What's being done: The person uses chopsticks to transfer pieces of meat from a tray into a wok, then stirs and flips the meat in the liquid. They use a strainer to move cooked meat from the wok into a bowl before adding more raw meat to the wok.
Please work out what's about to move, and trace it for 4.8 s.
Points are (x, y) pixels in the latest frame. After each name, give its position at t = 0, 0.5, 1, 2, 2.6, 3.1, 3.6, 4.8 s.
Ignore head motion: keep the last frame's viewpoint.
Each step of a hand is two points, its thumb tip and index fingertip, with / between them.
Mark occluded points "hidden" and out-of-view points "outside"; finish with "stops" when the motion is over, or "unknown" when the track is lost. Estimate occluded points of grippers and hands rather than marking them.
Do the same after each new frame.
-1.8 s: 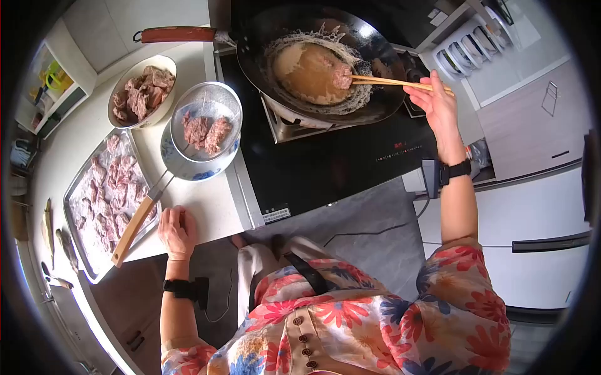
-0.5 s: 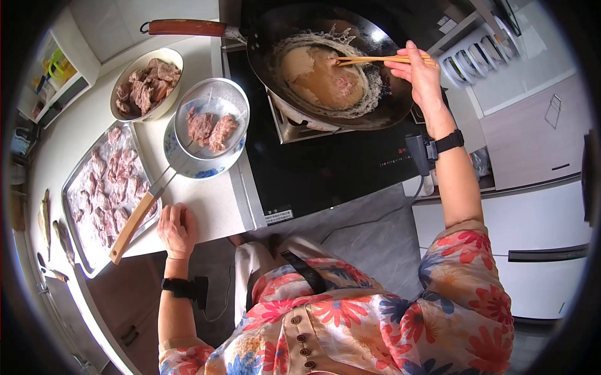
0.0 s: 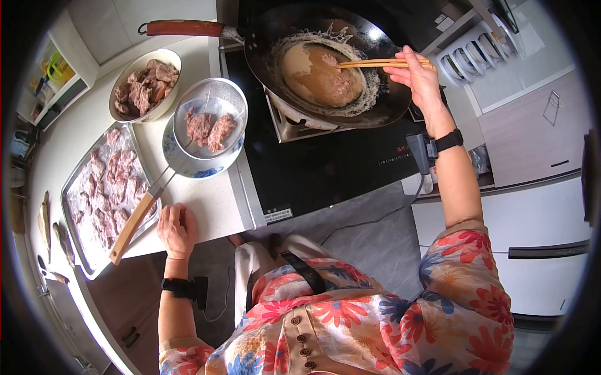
long wooden chopsticks: (385, 63) (394, 63) (389, 87) (218, 125) (392, 91) (379, 68) (368, 68) (368, 75)
small cooked meat piece: (330, 61) (326, 57) (317, 78) (192, 124) hidden hidden hidden hidden
large cooked meat piece: (341, 86) (341, 86) (341, 86) (341, 86) (341, 86) (322, 62) (306, 60) (293, 66)
left hand: (185, 210)/(184, 210) (185, 210)/(184, 211) (186, 216)/(185, 214) (168, 247)/(168, 240) (187, 227)/(187, 222) stops
right hand: (407, 48)/(399, 54) (427, 52)/(415, 58) (425, 73)/(412, 80) (228, 111)/(230, 114) (411, 78)/(407, 80) (409, 59)/(397, 65) (403, 56)/(390, 64) (388, 58)/(377, 64)

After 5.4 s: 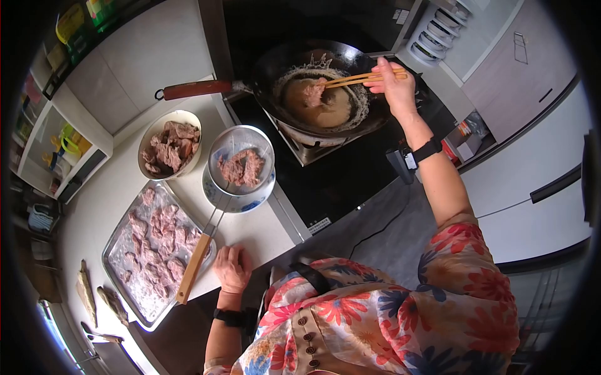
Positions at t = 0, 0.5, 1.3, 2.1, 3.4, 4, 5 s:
long wooden chopsticks: (364, 78) (369, 87) (357, 76) (372, 81) (258, 166) (189, 198) (170, 226)
large cooked meat piece: (314, 93) (326, 106) (311, 87) (312, 89) (211, 165) hidden hidden
left hand: (242, 254)/(241, 250) (241, 254)/(242, 250) (241, 254)/(241, 250) (241, 254)/(241, 250) (205, 293)/(201, 284) (199, 295)/(194, 289) (209, 302)/(203, 291)
right hand: (379, 60)/(374, 68) (385, 65)/(380, 75) (376, 55)/(370, 64) (402, 63)/(392, 71) (272, 162)/(271, 159) (200, 168)/(200, 178) (165, 188)/(171, 203)

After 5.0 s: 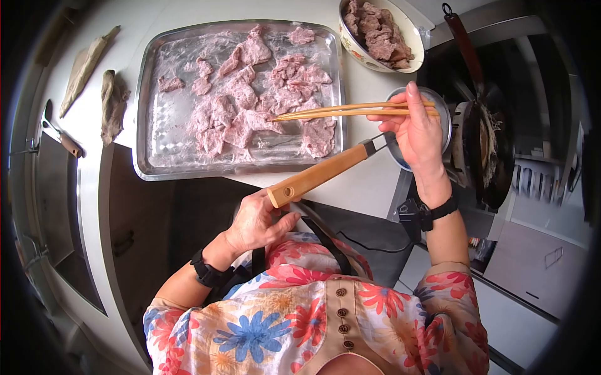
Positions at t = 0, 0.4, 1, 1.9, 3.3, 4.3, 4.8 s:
long wooden chopsticks: (355, 110) (439, 116) (516, 190) (460, 126) (478, 105) (518, 183) (347, 78)
starch-coated meat slice: (261, 122) (339, 86) (497, 157) hidden hidden hidden hidden
starch-coated meat slice: (237, 134) (237, 134) (237, 134) (237, 134) (383, 65) hidden hidden
left hand: (296, 218)/(296, 198) (315, 215)/(315, 200) (338, 194)/(345, 189) (332, 197)/(338, 190) (329, 197)/(334, 192) (338, 193)/(343, 189) (332, 198)/(331, 193)
right hand: (415, 87)/(394, 99) (501, 126)/(483, 127) (533, 204)/(525, 201) (517, 140)/(498, 135) (532, 123)/(516, 123) (536, 194)/(529, 189) (395, 49)/(373, 57)

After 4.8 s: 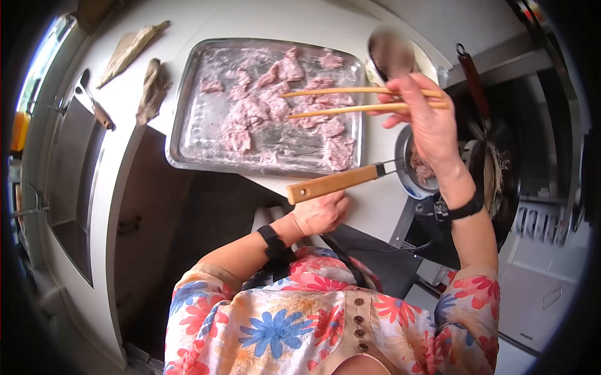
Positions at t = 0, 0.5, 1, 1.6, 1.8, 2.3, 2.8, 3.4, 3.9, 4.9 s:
long wooden chopsticks: (366, 100) (303, 75) (401, 69) (539, 227) (524, 238) (521, 225) (519, 228) (516, 219) (516, 229) (432, 142)
starch-coated meat slice: (248, 113) (246, 108) (297, 90) (504, 184) (492, 201) (495, 203) (493, 202) (493, 198) (493, 204) hidden
left hand: (341, 212)/(341, 207) (337, 213)/(342, 204) (338, 215)/(336, 212) (346, 208)/(351, 204) (348, 206)/(354, 203) (350, 205)/(353, 203) (350, 206)/(354, 203) (350, 205)/(354, 203) (351, 206)/(356, 203) (342, 208)/(345, 203)
right hand: (406, 80)/(388, 86) (330, 45)/(325, 61) (465, 43)/(444, 55) (559, 245)/(551, 240) (542, 249)/(534, 245) (534, 228)/(528, 226) (537, 233)/(530, 233) (533, 222)/(525, 221) (533, 230)/(525, 229) (475, 135)/(459, 138)

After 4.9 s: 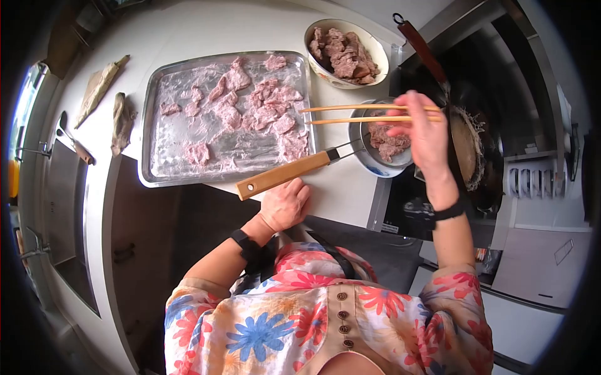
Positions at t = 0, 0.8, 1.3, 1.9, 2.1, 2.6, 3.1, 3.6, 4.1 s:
long wooden chopsticks: (372, 113) (334, 112) (323, 113) (310, 120) (337, 101) (327, 106) (315, 117) (343, 119) (285, 90)
starch-coated meat slice: (293, 145) (285, 146) (267, 139) (262, 133) (271, 127) (266, 138) (256, 146) stops
right hand: (417, 94)/(402, 102) (357, 81)/(352, 92) (358, 87)/(348, 95) (340, 104)/(332, 115) (376, 80)/(365, 95) (363, 76)/(354, 90) (354, 77)/(345, 94) (389, 88)/(378, 101) (297, 53)/(299, 68)

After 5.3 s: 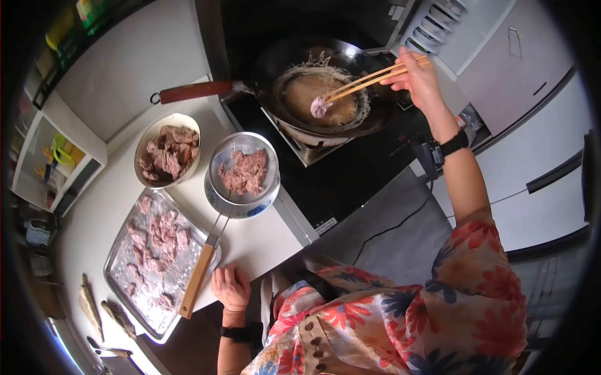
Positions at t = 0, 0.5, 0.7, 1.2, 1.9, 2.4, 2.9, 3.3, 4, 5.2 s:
long wooden chopsticks: (376, 78) (330, 68) (347, 72) (353, 71) (370, 79) (370, 82) (342, 84) (346, 70) (355, 79) (341, 70)
starch-coated meat slice: (320, 107) (303, 106) (303, 106) (303, 106) (303, 106) (303, 106) (302, 101) (294, 94) stops
right hand: (401, 47)/(396, 59) (349, 36)/(347, 50) (358, 44)/(357, 57) (363, 47)/(361, 58) (379, 55)/(377, 66) (378, 59)/(376, 68) (352, 57)/(351, 68) (361, 47)/(356, 58) (367, 55)/(364, 66) (356, 51)/(351, 60)

